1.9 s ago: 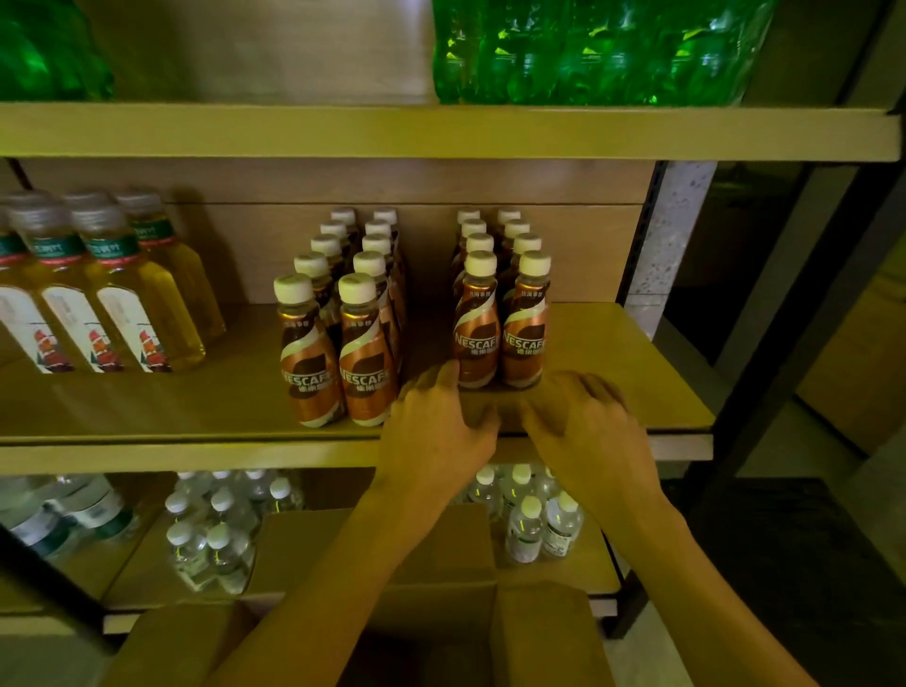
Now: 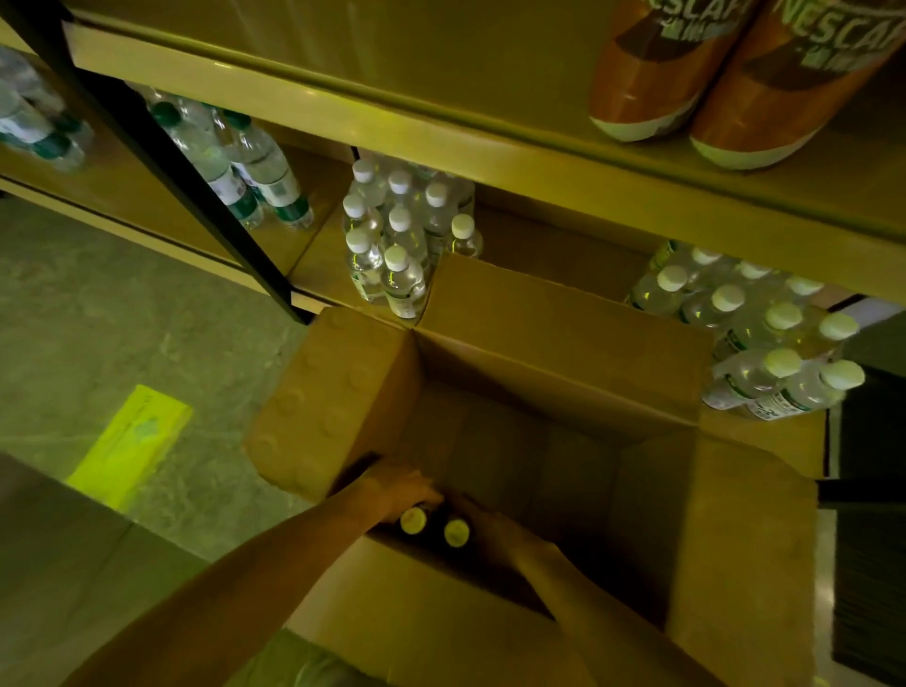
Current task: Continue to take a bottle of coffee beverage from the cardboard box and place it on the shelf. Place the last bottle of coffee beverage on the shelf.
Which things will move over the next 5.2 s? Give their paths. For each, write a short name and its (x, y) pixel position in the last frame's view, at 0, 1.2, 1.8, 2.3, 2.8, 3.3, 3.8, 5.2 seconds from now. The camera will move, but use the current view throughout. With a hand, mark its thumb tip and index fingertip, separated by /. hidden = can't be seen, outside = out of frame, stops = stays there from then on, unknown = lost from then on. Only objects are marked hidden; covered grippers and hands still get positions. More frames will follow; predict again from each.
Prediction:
Nescafe coffee bottle: (416, 527) outside outside outside outside outside outside outside
Nescafe coffee bottle: (459, 537) outside hidden outside outside outside outside outside
left hand: (407, 500)/(434, 497) outside outside outside outside outside outside (520, 509)/(498, 451)
right hand: (449, 518)/(445, 494) outside outside outside outside outside outside (578, 498)/(606, 440)

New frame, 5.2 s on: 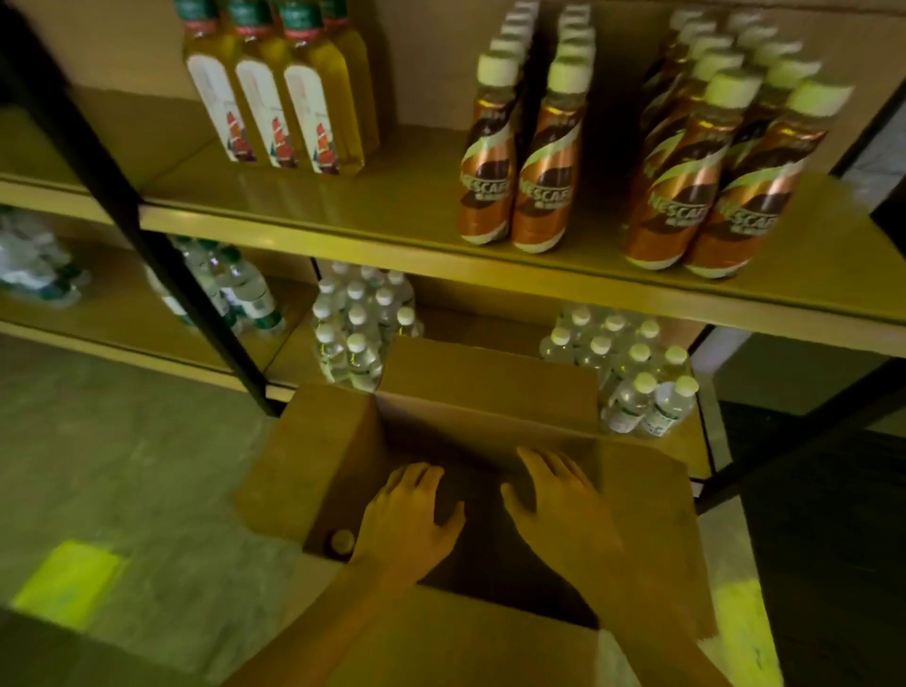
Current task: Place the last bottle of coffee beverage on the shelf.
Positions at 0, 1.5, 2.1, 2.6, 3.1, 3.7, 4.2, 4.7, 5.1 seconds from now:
Nescafe coffee bottle: (344, 545) hidden (550, 420) outside outside (904, 185) (881, 189) (854, 183) (816, 129)
left hand: (464, 498)/(445, 464) (381, 519)/(368, 499) (502, 458)/(485, 435) (667, 362)/(644, 316) (733, 312)/(701, 264) (703, 326)/(668, 295) (697, 320)/(676, 268) (686, 311)/(661, 266) (681, 306)/(656, 261)

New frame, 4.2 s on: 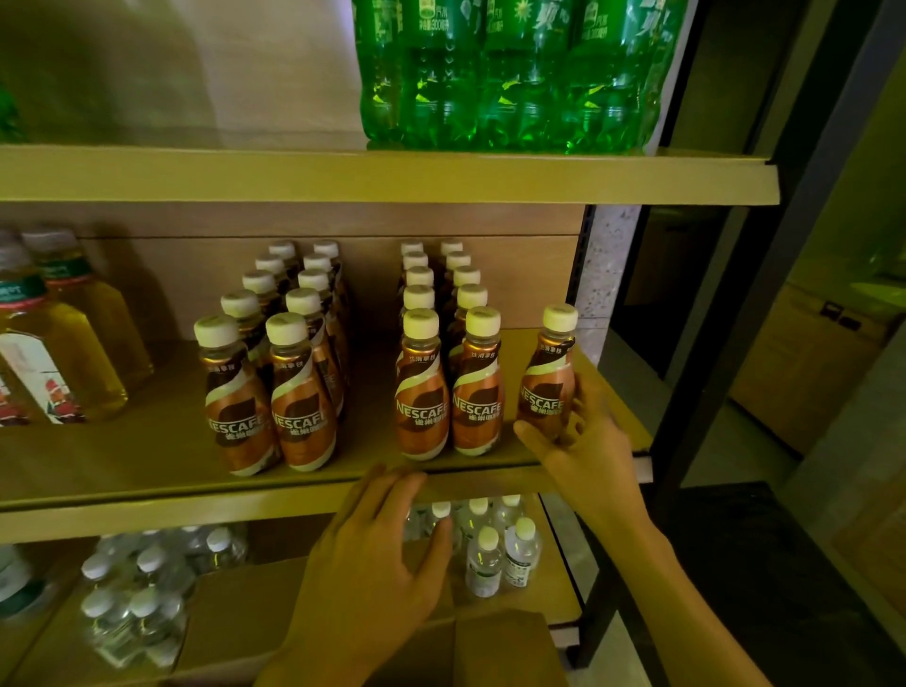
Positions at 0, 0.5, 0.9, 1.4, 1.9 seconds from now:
Nescafe coffee bottle: (548, 378) (541, 365) (518, 317) (510, 299) (503, 282)
left hand: (454, 520)/(432, 465) (445, 511)/(421, 465) (443, 503)/(418, 458) unknown
right hand: (519, 426)/(564, 371) (517, 408)/(548, 370) (497, 362)/(517, 341) unknown

